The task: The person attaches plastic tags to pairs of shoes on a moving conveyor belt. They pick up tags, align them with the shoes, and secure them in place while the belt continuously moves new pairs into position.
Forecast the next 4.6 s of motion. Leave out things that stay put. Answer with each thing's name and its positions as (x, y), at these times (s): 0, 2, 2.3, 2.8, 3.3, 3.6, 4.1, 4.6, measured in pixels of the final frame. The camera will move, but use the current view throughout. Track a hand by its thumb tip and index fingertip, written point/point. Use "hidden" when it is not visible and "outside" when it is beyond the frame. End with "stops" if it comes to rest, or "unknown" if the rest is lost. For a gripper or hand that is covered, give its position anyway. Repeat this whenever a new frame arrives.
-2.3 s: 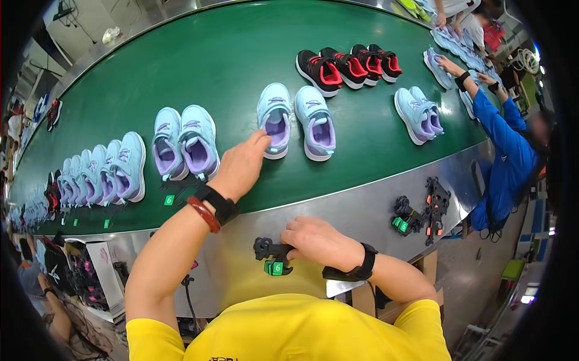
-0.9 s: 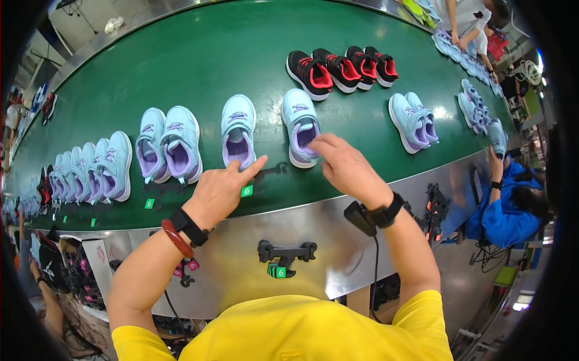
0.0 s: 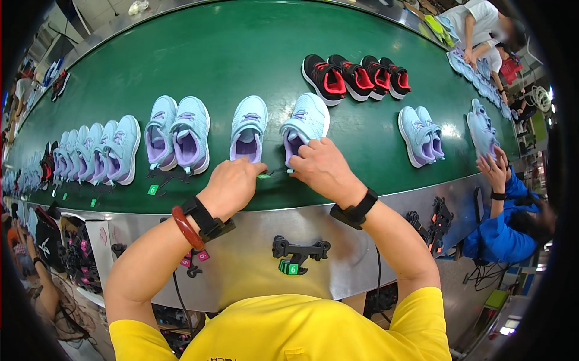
light blue sneaker: (248, 131) (228, 130) stops
light blue sneaker: (305, 125) (263, 129) stops
black hanger with green tag: (273, 172) (232, 175) stops
black and red sneaker: (323, 79) (302, 108) (304, 122) (306, 139) stops
black and red sneaker: (351, 78) (334, 118) (334, 137) stops
black and red sneaker: (375, 78) (369, 120) (370, 142) (361, 138) stops
black and red sneaker: (395, 79) (395, 124) (397, 143) (385, 138) (383, 143) stops
black hanger with pink tag: hidden hidden hidden hidden (220, 266) (220, 266) (237, 242) (272, 250)
black hanger with pink tag: hidden hidden hidden hidden (220, 266) (220, 266) (237, 241) (270, 249)
black hanger with pink tag: hidden hidden hidden hidden (220, 266) (220, 266) (239, 246) (271, 253)
black hanger with pink tag: hidden hidden hidden hidden (239, 245) (239, 245) (239, 245) (262, 247)
left hand: (249, 177)/(262, 169) (319, 159)/(325, 149) (313, 176)/(323, 167) (311, 191)/(322, 171) (92, 251)/(90, 247) (95, 264)/(94, 259) (233, 243)/(221, 228) (255, 252)/(255, 237)
right hand: (295, 172)/(298, 168) (355, 164)/(361, 151) (357, 188)/(362, 169) (369, 180)/(376, 153) (381, 180)/(382, 168) (387, 189)/(389, 177) (365, 219)/(365, 209) (353, 222)/(354, 212)

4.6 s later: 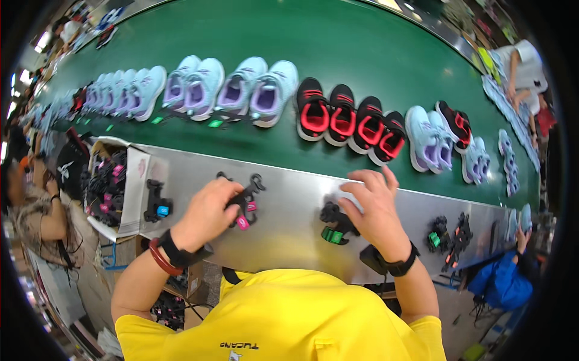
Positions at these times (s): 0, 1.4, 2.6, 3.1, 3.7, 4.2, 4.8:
black and red sneaker: (311, 109) (308, 108) (302, 113) (302, 113) (306, 96) (304, 97) (310, 93)
black and red sneaker: (340, 115) (340, 115) (338, 114) (339, 111) (343, 102) (332, 105) (332, 105)
black hanger with pink tag: (244, 196) (329, 151) (315, 139) (320, 136) (326, 122) (322, 135) (322, 135)
black hanger with pink tag: (244, 196) (343, 188) (343, 188) (343, 188) (343, 188) (351, 210) (390, 167)
black hanger with pink tag: (242, 199) (270, 226) stops
black hanger with pink tag: (242, 204) (296, 227) stops
left hand: (235, 207)/(238, 190) (302, 140)/(304, 133) (283, 146)/(302, 142) (288, 146)/(300, 144) (296, 133)/(309, 125) (281, 119)/(298, 115) (350, 151)/(354, 149)
right hand: (343, 202)/(346, 190) (322, 170)/(323, 176) (342, 147)/(342, 140) (337, 150)/(341, 140) (334, 134)/(337, 124) (354, 205)/(344, 190) (386, 187)/(381, 172)

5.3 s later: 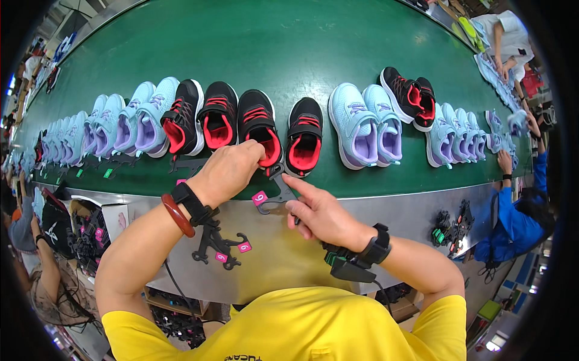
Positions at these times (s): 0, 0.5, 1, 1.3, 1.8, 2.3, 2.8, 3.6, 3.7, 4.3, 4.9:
black and red sneaker: (260, 127) (274, 125) (268, 134) (262, 138) (275, 122) (304, 83) stops
black and red sneaker: (304, 136) (304, 136) (310, 135) (310, 133) (320, 123) (318, 135) stops
black and red sneaker: hidden hidden (327, 67) (327, 67) (327, 67) (327, 67) (322, 68) (318, 56) (315, 58) (308, 75) (307, 79)
black hanger with pink tag: (280, 192) (269, 196) (275, 179) (280, 181) (285, 172) (299, 174) stops
black hanger with pink tag: (210, 242) (210, 242) (210, 242) (210, 242) (210, 242) (237, 254) (234, 258) (330, 133) (324, 137) (321, 121) (336, 99)
left hand: (258, 161)/(260, 156) (260, 162)/(268, 155) (244, 185)/(266, 170) (246, 185)/(262, 173) (249, 178)/(277, 160) (276, 96)/(290, 93) (306, 85)/(310, 81) (321, 107)/(328, 98) (318, 110)/(326, 100) (319, 114)/(323, 105) (319, 104)/(320, 99)
right hand: (290, 205)/(284, 177) (275, 208)/(266, 195) (311, 178)/(313, 167) (305, 181)/(309, 170) (310, 162)/(308, 156) (261, 249)/(259, 244) (249, 244)/(249, 239) (363, 136)/(349, 116) (355, 144)/(340, 122) (360, 86)/(360, 80) (368, 99)/(370, 85)

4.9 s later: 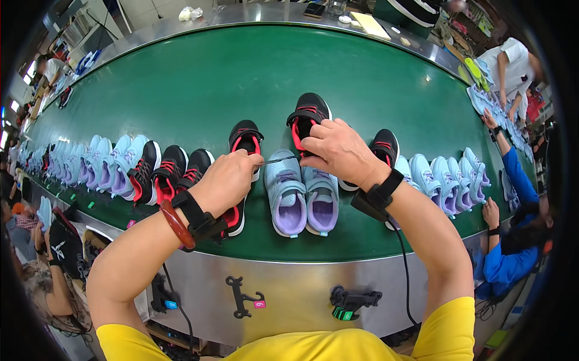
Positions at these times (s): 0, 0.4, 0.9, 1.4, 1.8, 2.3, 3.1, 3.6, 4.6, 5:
black and red sneaker: (245, 144) (261, 147) (244, 143) (238, 119) (237, 138) (233, 133) stops
black and red sneaker: (308, 122) (317, 115) (294, 125) (281, 111) (269, 124) stops
light blue sneaker: (285, 192) (285, 192) (285, 192) (285, 192) (285, 192) (279, 192) (277, 192) (279, 194) (269, 197) (270, 198)
light blue sneaker: (320, 196) (320, 196) (320, 196) (320, 196) (320, 196) (320, 196) (320, 196) (320, 196) (315, 180) (316, 180)
black hanger with pink tag: (279, 162) (281, 166) (289, 213) (279, 181) (269, 169) (255, 154) stops
black hanger with green tag: hidden hidden hidden hidden hidden (382, 293) (298, 255) (294, 257) (296, 235) (297, 235)
left hand: (251, 170)/(257, 164) (256, 169)/(263, 162) (250, 224)/(265, 193) (242, 190)/(255, 166) (226, 186)/(254, 161) (272, 227)/(276, 220) (273, 227)/(275, 220) (280, 243)/(299, 226) (266, 243)/(279, 232) (268, 243)/(280, 232)
right hand: (305, 164)/(307, 148) (305, 161)/(307, 158) (314, 179)/(309, 170) (306, 158)/(293, 145) (375, 266)/(374, 259) (385, 289)/(388, 281) (296, 255)/(289, 248) (313, 236)/(305, 231) (320, 228)/(324, 217) (322, 226)/(326, 215)

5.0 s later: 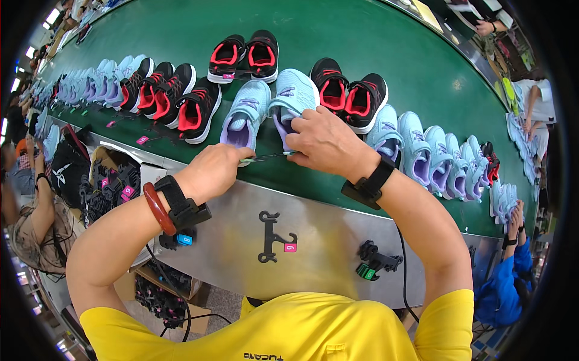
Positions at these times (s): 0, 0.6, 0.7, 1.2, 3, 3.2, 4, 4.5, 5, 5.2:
black and red sneaker: (328, 87) (328, 87) (328, 87) (328, 87) (318, 75) (316, 76) (315, 77) (322, 98) stops
black and red sneaker: (365, 103) (365, 103) (365, 103) (365, 103) (365, 103) (365, 103) (365, 103) (355, 102) (381, 77) (379, 78)
light blue sneaker: (245, 117) (245, 118) (246, 118) (246, 119) (244, 103) stops
black hanger with pink tag: (271, 237) (271, 237) (271, 237) (271, 237) (368, 138) (368, 136) (352, 150) (348, 119) (364, 108) (363, 111)
black hanger with green tag: (263, 158) (266, 156) (267, 157) (272, 160) (283, 175) stops
left hand: (234, 162)/(250, 155) (235, 162)/(251, 154) (235, 162)/(252, 154) (242, 164)/(257, 156) (313, 120)/(318, 115) (316, 120)/(317, 115) (316, 118)/(318, 116) (305, 118)/(319, 109) (319, 113)/(327, 106) (320, 112)/(328, 106)
right hand: (294, 158)/(299, 146) (300, 153)/(299, 146) (300, 153)/(300, 146) (301, 153)/(303, 147) (345, 141)/(345, 126) (345, 139)/(346, 124) (335, 147)/(328, 152) (355, 101)/(351, 106) (373, 114)/(378, 101) (370, 117)/(374, 106)

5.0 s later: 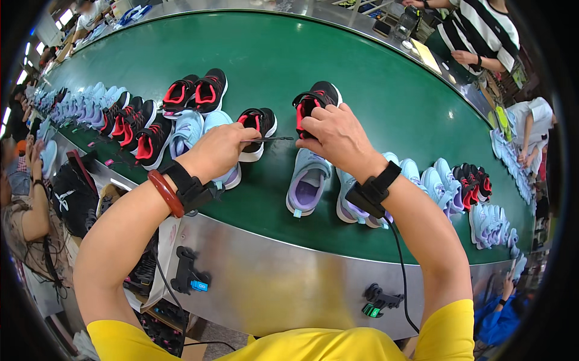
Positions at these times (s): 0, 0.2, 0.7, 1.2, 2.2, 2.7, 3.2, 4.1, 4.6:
black and red sneaker: (316, 107) (313, 108) (289, 124) (282, 126) stops
light blue sneaker: (353, 194) (353, 194) (353, 194) (353, 194) (353, 194) (353, 194) (363, 186) (362, 174) (365, 165)
black hanger with pink tag: (276, 139) (275, 141) (270, 159) (269, 160) stops
black hanger with green tag: hidden hidden hidden (387, 299) (325, 245) (314, 252) (315, 223) (321, 215) (322, 215)
left hand: (247, 146)/(256, 139) (249, 146)/(258, 140) (218, 161)/(262, 143) (280, 205)/(292, 190) (307, 223)/(309, 216) (308, 224)/(310, 218) (299, 227)/(322, 210) (287, 225)/(304, 211) (297, 220)/(317, 210)
right hand: (301, 145)/(307, 131) (296, 148)/(300, 137) (316, 148)/(306, 122) (397, 308)/(400, 295) (332, 250)/(323, 244) (322, 256)/(312, 250) (361, 207)/(357, 198) (347, 217)/(355, 208) (342, 209)/(346, 200)

